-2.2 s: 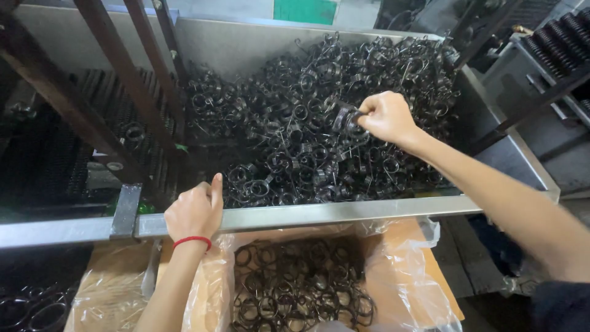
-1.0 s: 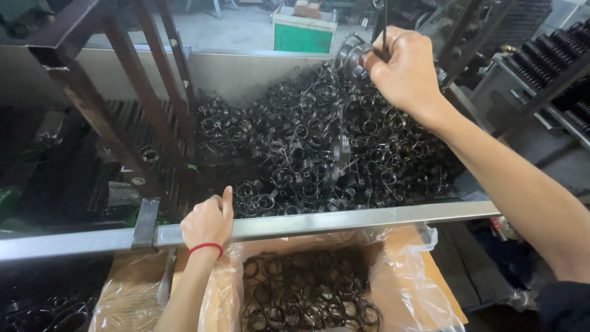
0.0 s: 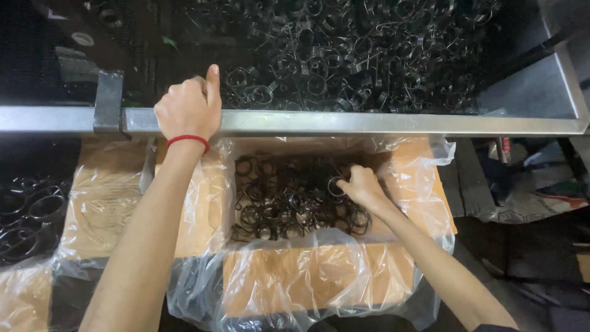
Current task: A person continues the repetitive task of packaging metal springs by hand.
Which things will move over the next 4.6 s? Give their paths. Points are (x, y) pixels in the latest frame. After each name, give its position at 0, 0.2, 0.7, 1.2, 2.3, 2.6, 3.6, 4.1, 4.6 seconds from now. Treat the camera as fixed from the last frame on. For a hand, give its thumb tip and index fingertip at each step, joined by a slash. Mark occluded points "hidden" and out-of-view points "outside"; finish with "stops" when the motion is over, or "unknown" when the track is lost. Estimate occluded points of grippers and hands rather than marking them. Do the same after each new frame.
black torsion spring cluster: (337, 186) (340, 180) (333, 169) (256, 168) (250, 161) (243, 168) hidden hidden hidden
right hand: (337, 186)/(347, 184) (335, 187)/(346, 187) (335, 178)/(339, 170) (267, 164)/(260, 163) (257, 160)/(253, 158) (246, 170)/(242, 159) (241, 200)/(243, 163) (241, 199)/(241, 158) (237, 169)/(236, 161)

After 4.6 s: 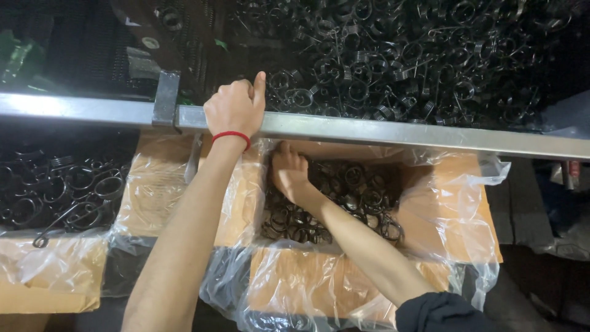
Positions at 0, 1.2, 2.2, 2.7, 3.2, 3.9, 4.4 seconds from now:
right hand: (276, 167)/(276, 159) (272, 213)/(269, 173) (399, 83)/(408, 73) (413, 56)/(419, 67) (438, 36)/(471, 37) (463, 57)/(476, 58) (469, 94)/(480, 100)

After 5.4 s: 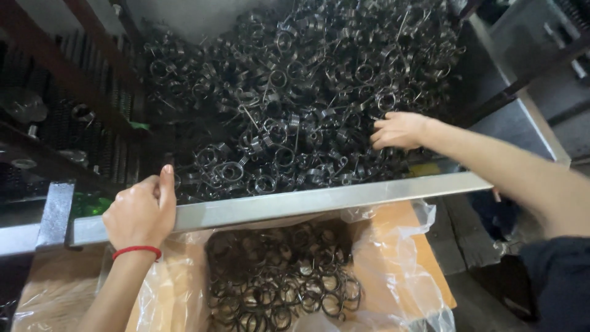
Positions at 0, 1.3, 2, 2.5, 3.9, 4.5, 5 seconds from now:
black torsion spring: hidden (387, 113) (312, 231) (318, 248) (336, 240) (353, 235) (338, 226)
black torsion spring: hidden (351, 137) (271, 224) (280, 238) (323, 234) hidden hidden
left hand: (167, 169)/(169, 204) (182, 167)/(182, 199) (240, 227)/(239, 209) (281, 255)/(277, 248) (327, 245)/(324, 240) (296, 239)/(298, 231) (292, 228)/(300, 223)
right hand: (398, 143)/(374, 147) (379, 104)/(391, 119) (318, 222)/(331, 242) (319, 237)/(332, 258) (330, 250)/(323, 234) (354, 235)/(350, 229) (331, 234)/(333, 234)

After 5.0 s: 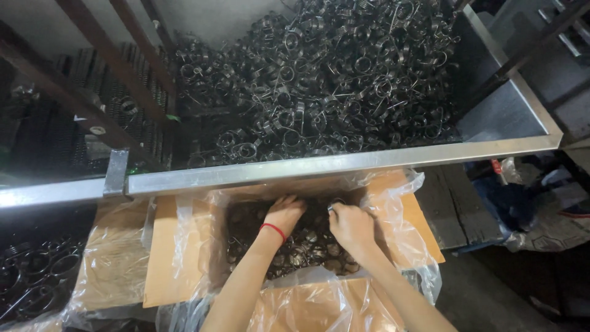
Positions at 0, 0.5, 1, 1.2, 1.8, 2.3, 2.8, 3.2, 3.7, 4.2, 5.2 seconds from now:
black torsion spring: hidden hidden hidden hidden hidden hidden hidden hidden (326, 23) (319, 227) hidden
left hand: (296, 213)/(303, 209) (274, 194)/(291, 184) (207, 128)/(202, 138) (205, 129)/(203, 140) (214, 141)/(208, 149) (211, 143)/(207, 155) (210, 142)/(208, 154) (207, 143)/(206, 153) (212, 148)/(208, 155) (218, 153)/(213, 159) (222, 139)/(224, 155)
right hand: (328, 214)/(331, 215) (320, 215)/(326, 213) (335, 117)/(348, 120) (342, 119)/(355, 96) (345, 96)/(345, 88) (305, 137)/(314, 140) (334, 124)/(338, 121) (294, 114)/(301, 113) (332, 32)/(327, 44) (321, 202)/(332, 222) (293, 306)/(275, 296)

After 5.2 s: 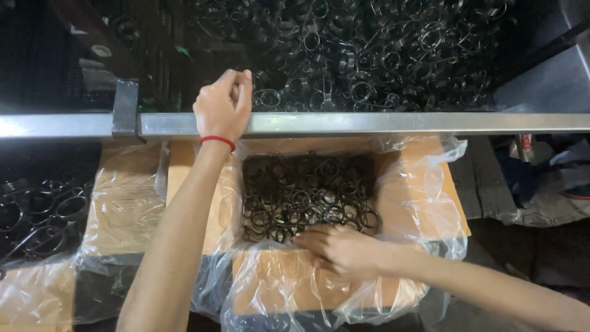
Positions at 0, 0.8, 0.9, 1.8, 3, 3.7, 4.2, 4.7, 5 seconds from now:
black torsion spring: hidden hidden hidden hidden hidden (347, 6) outside outside outside
left hand: (247, 74)/(246, 94) (226, 73)/(227, 91) (227, 78)/(228, 93) (228, 79)/(226, 103) (228, 93)/(225, 113) (240, 74)/(235, 91) (240, 80)/(234, 97) (241, 82)/(235, 104) (239, 80)/(234, 105)
right hand: (311, 257)/(293, 247) (313, 40)/(320, 34) (321, 29)/(306, 13) (303, 56)/(303, 48) outside (359, 18)/(343, 11) outside outside outside

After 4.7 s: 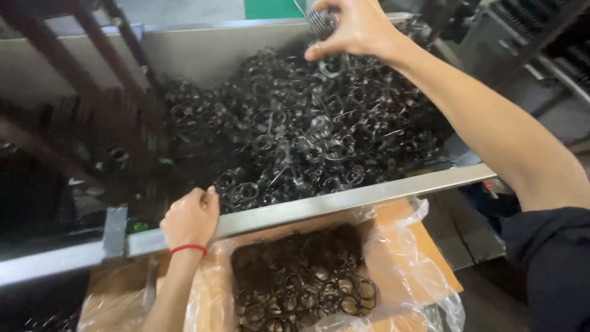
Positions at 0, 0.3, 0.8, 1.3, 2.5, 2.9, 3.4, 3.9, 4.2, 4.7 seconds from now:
black torsion spring: (319, 22) (331, 97) hidden hidden hidden hidden hidden hidden hidden hidden
black torsion spring: hidden hidden hidden (308, 145) (317, 91) (314, 189) (326, 259) (321, 255) hidden hidden
black torsion spring: hidden hidden hidden hidden (290, 118) (276, 217) (270, 269) hidden hidden hidden
left hand: (211, 191)/(208, 210) (209, 190)/(207, 212) (210, 192)/(208, 202) (210, 192)/(208, 204) (226, 189)/(227, 187) (293, 215)/(274, 196) (271, 278)/(269, 261) (282, 246)/(279, 241) (212, 179)/(212, 177) (206, 173)/(206, 183)
right hand: (303, 60)/(316, 9) (323, 82)/(319, 84) (314, 139)/(317, 139) (312, 164)/(308, 159) (316, 94)/(315, 107) (314, 203)/(318, 208) (326, 268)/(328, 263) (324, 260)/(326, 261) (311, 241)/(311, 243) (338, 169)/(343, 161)

